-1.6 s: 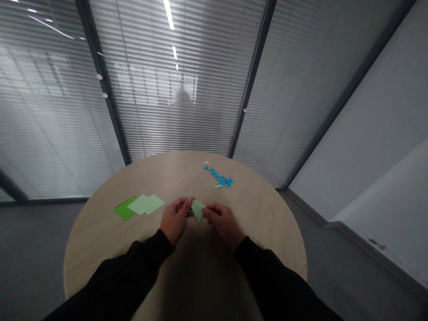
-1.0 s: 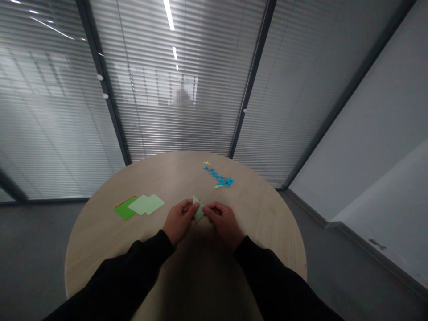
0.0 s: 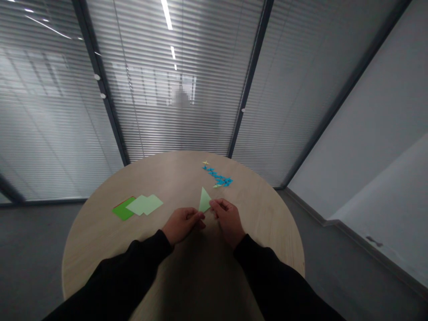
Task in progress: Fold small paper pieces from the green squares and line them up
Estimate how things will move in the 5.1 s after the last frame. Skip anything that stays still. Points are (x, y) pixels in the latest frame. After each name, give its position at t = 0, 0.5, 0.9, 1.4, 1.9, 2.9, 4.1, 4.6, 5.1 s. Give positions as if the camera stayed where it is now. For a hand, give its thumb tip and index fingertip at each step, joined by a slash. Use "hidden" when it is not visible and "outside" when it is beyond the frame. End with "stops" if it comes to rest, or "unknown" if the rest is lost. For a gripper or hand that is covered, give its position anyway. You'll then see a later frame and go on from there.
light green origami paper: (205, 201) (205, 200) (196, 208) (193, 213) (192, 213) (200, 210) (199, 211) (200, 212) (202, 219)
left hand: (206, 214)/(203, 222) (203, 209)/(205, 216) (193, 201)/(194, 206) (192, 198)/(192, 205) (190, 198)/(191, 207) (198, 209)/(196, 197) (202, 213)/(201, 207) (202, 212)/(202, 204) (205, 217)/(207, 211)
right hand: (211, 202)/(211, 208) (210, 202)/(211, 208) (199, 211)/(201, 215) (197, 216)/(200, 221) (195, 219)/(196, 227) (209, 211)/(213, 208) (206, 214)/(209, 210) (205, 215)/(204, 208) (204, 213)/(205, 214)

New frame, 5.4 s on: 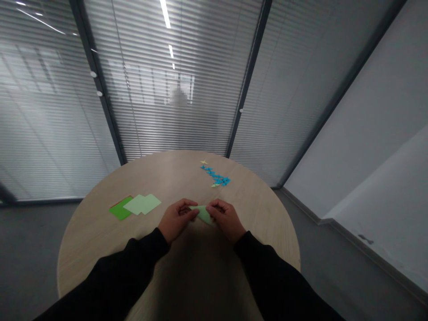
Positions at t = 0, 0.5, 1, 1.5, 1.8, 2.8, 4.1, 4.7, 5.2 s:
light green origami paper: (203, 213) (201, 212) (200, 212) (195, 211) (197, 209) (202, 201) (192, 206) (191, 212) (191, 213)
left hand: (199, 211)/(197, 207) (195, 205)/(193, 202) (192, 203)/(192, 203) (194, 200)/(195, 207) (197, 203)/(195, 213) (204, 211)/(202, 220) (189, 197)/(190, 203) stops
right hand: (206, 207)/(208, 211) (206, 208)/(208, 211) (206, 209)/(208, 212) (201, 209)/(203, 212) (203, 206)/(205, 211) (210, 201)/(209, 205) (196, 212)/(198, 217) (196, 216)/(199, 219) (203, 209)/(199, 220)

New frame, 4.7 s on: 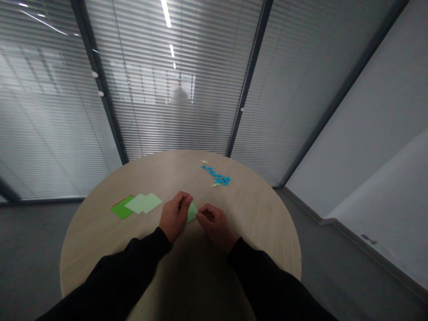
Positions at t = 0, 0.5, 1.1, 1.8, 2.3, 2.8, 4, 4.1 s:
light green origami paper: (192, 211) (192, 212) (191, 210) (192, 211) (195, 206) (201, 203) (201, 199) (201, 200)
left hand: (191, 197)/(191, 203) (189, 197)/(190, 201) (190, 197)/(189, 205) (191, 199)/(189, 205) (191, 200)/(190, 210) (201, 214)/(199, 196) (197, 210)/(198, 205) (198, 211)/(198, 206)
right hand: (197, 215)/(199, 218) (204, 208)/(200, 219) (195, 215)/(196, 221) (195, 215)/(195, 221) (197, 210)/(197, 218) (200, 210)/(206, 216) (205, 210)/(204, 206) (206, 209)/(206, 208)

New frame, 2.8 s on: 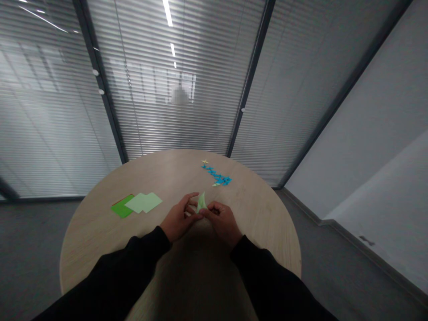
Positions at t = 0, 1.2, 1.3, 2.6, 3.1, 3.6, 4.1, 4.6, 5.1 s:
light green origami paper: (201, 203) (202, 199) (202, 200) (200, 208) (200, 209) (201, 208) (200, 217) (201, 211) (202, 211)
left hand: (201, 214)/(199, 196) (198, 210)/(199, 205) (198, 211)/(199, 206) (199, 207)/(188, 214) (198, 207)/(197, 206) (198, 206)/(197, 205) (201, 212)/(200, 213) stops
right hand: (201, 210)/(207, 216) (206, 210)/(204, 206) (206, 209)/(206, 208) stops

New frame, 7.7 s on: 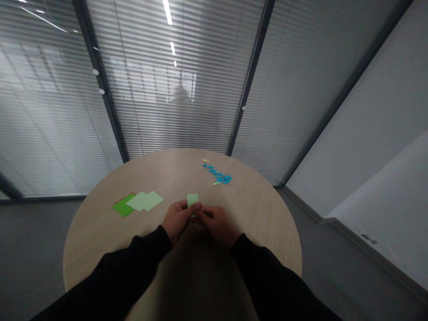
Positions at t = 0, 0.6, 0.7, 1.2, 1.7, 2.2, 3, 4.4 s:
left hand: (203, 205)/(202, 211) (199, 202)/(200, 209) (200, 203)/(200, 211) (195, 197)/(197, 206) (195, 199)/(203, 201) (194, 199)/(202, 199) (196, 200)/(191, 191) (199, 207)/(198, 197)
right hand: (195, 211)/(193, 221) (197, 211)/(196, 221) (197, 210)/(195, 219) (197, 209)/(197, 220) (199, 210)/(196, 220) (198, 210)/(196, 220) (207, 204)/(204, 200) (205, 204)/(207, 203)

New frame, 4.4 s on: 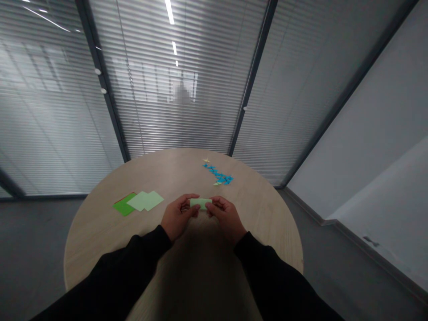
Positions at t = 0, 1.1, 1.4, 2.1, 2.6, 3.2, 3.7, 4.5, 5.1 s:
light green origami paper: (201, 204) (204, 215) (202, 215) (199, 212) (202, 207) (202, 206) (200, 208) (197, 214) (196, 214)
left hand: (200, 207)/(199, 197) (203, 211)/(199, 204) (202, 209)/(198, 203) (199, 202)/(198, 209) (199, 202)/(198, 211) (198, 205)/(197, 214) (196, 203)/(195, 210) (196, 203)/(197, 209) (196, 202)/(196, 203)
right hand: (206, 204)/(208, 203) (205, 208)/(206, 209) (205, 206)/(207, 209) (205, 204)/(207, 208) (209, 200)/(209, 205) (210, 199)/(211, 204) (206, 202)/(207, 205) (200, 208)/(200, 215) (199, 209)/(200, 218)

